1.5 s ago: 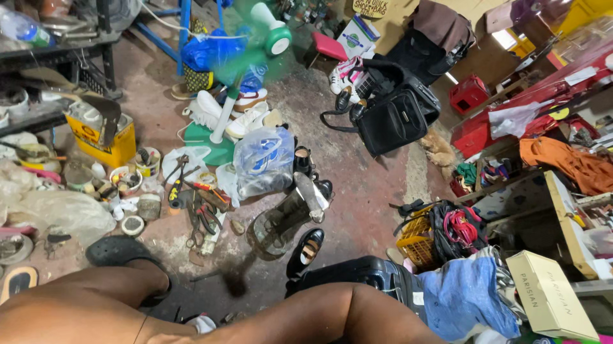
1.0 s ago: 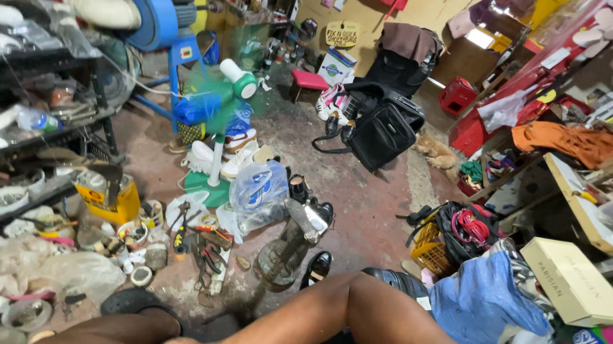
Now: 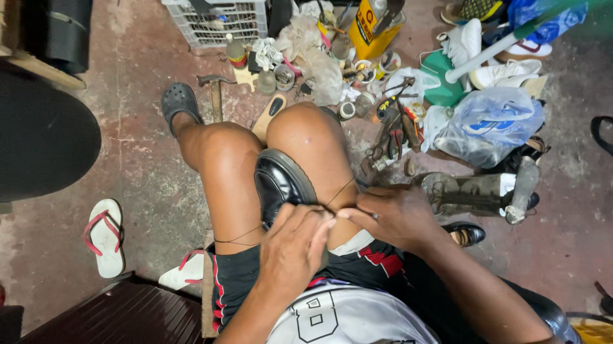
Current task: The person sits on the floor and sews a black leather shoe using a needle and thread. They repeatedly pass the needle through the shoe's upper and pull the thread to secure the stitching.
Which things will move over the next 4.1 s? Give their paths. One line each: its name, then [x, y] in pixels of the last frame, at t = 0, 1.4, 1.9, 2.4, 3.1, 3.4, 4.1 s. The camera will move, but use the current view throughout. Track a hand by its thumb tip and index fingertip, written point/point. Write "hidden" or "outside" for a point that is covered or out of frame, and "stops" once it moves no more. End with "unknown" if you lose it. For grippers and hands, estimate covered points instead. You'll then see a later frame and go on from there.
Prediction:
black leather loafer: [287, 203] [288, 201] [296, 214] stops
wooden-handled stitching awl: [362, 214] [349, 236] [340, 215] [356, 218] [357, 208] [315, 209] [358, 187]
black sewing thread: [340, 191] [340, 201] [330, 211] [335, 212] [331, 212] [343, 182] [326, 191]
left hand: [325, 225]/[323, 218] [335, 244]/[298, 186] [234, 267]/[218, 301] [295, 242]/[284, 230] [286, 241]/[283, 235] [298, 234]/[287, 244] [311, 236]/[296, 235]
right hand: [343, 221]/[360, 212] [368, 219]/[355, 202] [315, 239]/[325, 193] [342, 247]/[341, 178] [338, 212]/[343, 218] [294, 199]/[307, 208] [365, 168]/[349, 169]

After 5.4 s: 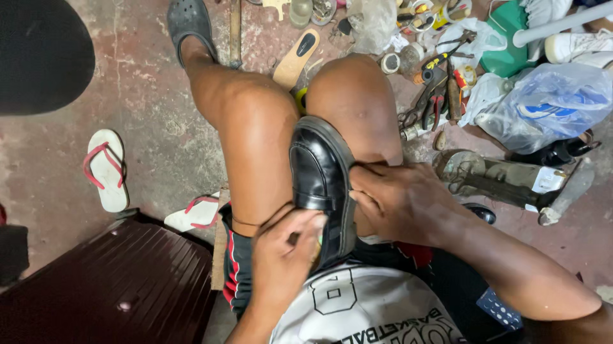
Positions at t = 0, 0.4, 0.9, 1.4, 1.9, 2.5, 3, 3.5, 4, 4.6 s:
black leather loafer: [322, 191] [336, 187] [334, 186] [328, 185] [323, 187] [322, 192] [316, 187] [315, 184] [318, 182] [322, 185]
wooden-handled stitching awl: [366, 189] [396, 189] [394, 189] [370, 191] [363, 195] [420, 191] [370, 213] [355, 209] [506, 126] [381, 200]
black sewing thread: [249, 224] [265, 195] [258, 215] [260, 213] [254, 214] [378, 183] [363, 195] [342, 210] [374, 172] [363, 189]
left hand: [314, 221]/[314, 217] [275, 226]/[256, 197] [286, 225]/[295, 225] [323, 208]/[332, 211] [319, 213]/[325, 222] [316, 227]/[310, 211] [339, 211]/[339, 196] [367, 230]/[346, 163] [372, 233]/[334, 156] [264, 224]/[247, 250]
right hand: [357, 195]/[362, 188] [377, 194]/[378, 188] [374, 194]/[375, 186] [364, 201]/[373, 190] [368, 199]/[370, 192] [396, 194]/[430, 188] [360, 224]/[372, 192] [363, 223]/[363, 212] [499, 132]/[506, 117] [352, 222]/[369, 171]

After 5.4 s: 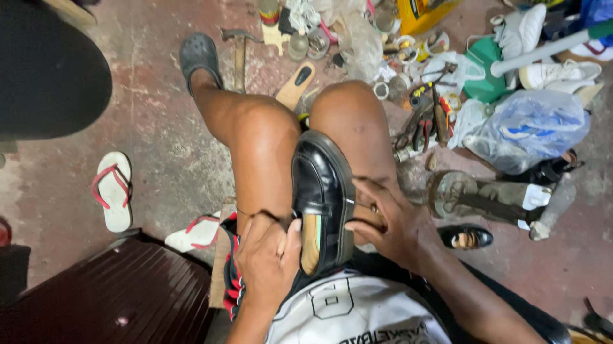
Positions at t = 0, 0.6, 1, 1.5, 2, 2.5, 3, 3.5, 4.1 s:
black leather loafer: [323, 203] [320, 206] [331, 203] [315, 204] [307, 204] [316, 205] [320, 210] [322, 204] [324, 202]
wooden-handled stitching awl: [369, 206] [349, 201] [379, 154] [416, 177] [357, 207] [347, 197] [380, 211] [369, 203] [361, 195]
black sewing thread: [356, 201] [376, 175] [259, 214] [368, 188] [360, 190] [360, 190] [261, 240] [253, 224] [259, 227]
left hand: [297, 226]/[281, 244] [316, 226]/[301, 243] [314, 225]/[298, 245] [335, 236]/[321, 224] [326, 224]/[322, 227] [334, 222]/[328, 222] [195, 245]/[197, 246] [289, 239]/[280, 232] [312, 216]/[322, 228]
right hand: [357, 228]/[364, 184] [329, 189]/[340, 199] [356, 161]/[356, 178] [418, 161]/[408, 154] [366, 215]/[353, 196] [352, 203]/[349, 192] [419, 220]/[418, 214] [363, 216]/[366, 189] [361, 199]/[364, 193]

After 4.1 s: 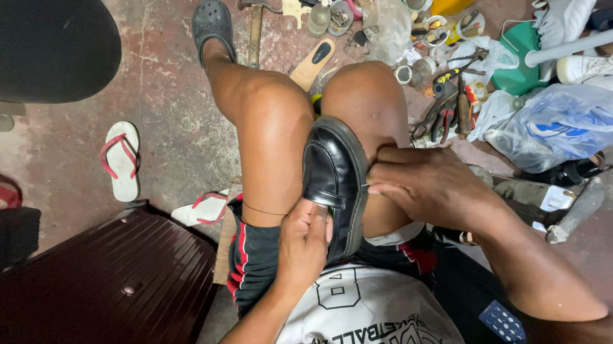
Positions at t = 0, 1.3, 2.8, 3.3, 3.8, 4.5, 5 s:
wooden-handled stitching awl: [375, 187] [420, 196] hidden [405, 201] [382, 196] [414, 188] [418, 177]
black sewing thread: [266, 211] [376, 186] [379, 172] [377, 187] [280, 203] [374, 196] [387, 149]
left hand: [322, 204]/[330, 217] [337, 226]/[330, 208] [384, 226]/[352, 149] [283, 220]/[265, 227] [264, 218]/[247, 197] [293, 217]/[296, 215] [310, 214]/[294, 231]
right hand: [375, 191]/[378, 185] [398, 201]/[429, 195] [487, 163]/[479, 145] [376, 219]/[388, 170] [360, 217]/[380, 150] [386, 192]/[390, 198] [350, 159]/[359, 175]

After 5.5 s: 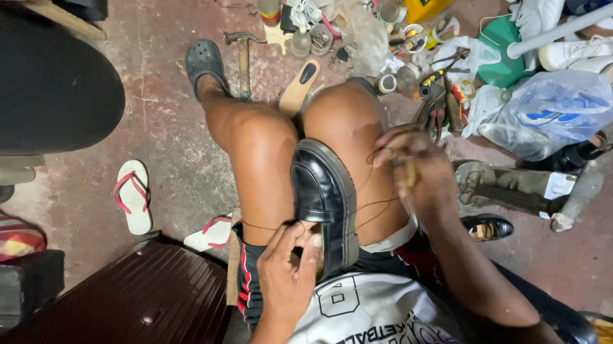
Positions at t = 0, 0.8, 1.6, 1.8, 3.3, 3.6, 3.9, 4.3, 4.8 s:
black leather loafer: [324, 208] [322, 205] [344, 202] [343, 200] [330, 202] [327, 201] [325, 202] [322, 196] [321, 199]
wooden-handled stitching awl: [409, 172] [360, 193] [402, 184] [402, 181] [366, 189] [389, 190] [420, 191] [381, 206] [398, 203]
black sewing thread: [374, 204] [374, 165] [272, 228] [260, 219] [270, 226] [377, 198] [377, 185] [370, 178] [365, 210]
left hand: [316, 236]/[310, 229] [338, 227]/[334, 225] [217, 250]/[180, 233] [308, 239]/[292, 212] [325, 225]/[327, 242] [328, 224]/[337, 222] [336, 235]/[320, 215] [348, 203]/[349, 194] [368, 225]/[350, 164]
right hand: [401, 152]/[388, 161] [379, 213]/[360, 193] [385, 194]/[386, 186] [385, 189]/[388, 183] [366, 200]/[378, 187] [372, 188]/[412, 173] [396, 193]/[428, 189] [371, 215]/[382, 193] [374, 217]/[377, 207]

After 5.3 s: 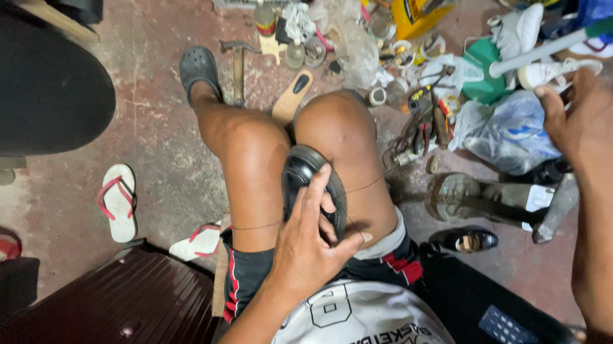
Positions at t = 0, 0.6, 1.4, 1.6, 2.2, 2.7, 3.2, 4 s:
wooden-handled stitching awl: [393, 206] [399, 201] [395, 219] [364, 198] [329, 199] [367, 189] [404, 178] [350, 199]
black sewing thread: [366, 185] [362, 185] [359, 187] [354, 193] [365, 174] [252, 229] [366, 184] [369, 182]
left hand: [363, 238]/[322, 164] [288, 236]/[277, 235] [300, 225]/[284, 220] [291, 228]/[279, 244] [310, 231]/[300, 244] [306, 236]/[294, 252] [331, 244]/[325, 238] [330, 237]/[323, 247]
right hand: [529, 96]/[540, 96] [373, 217]/[368, 175] [371, 238]/[366, 166] [350, 223]/[356, 179] [310, 189]/[324, 197] [345, 166]/[353, 185] [409, 164]/[395, 162] [372, 215]/[352, 194]

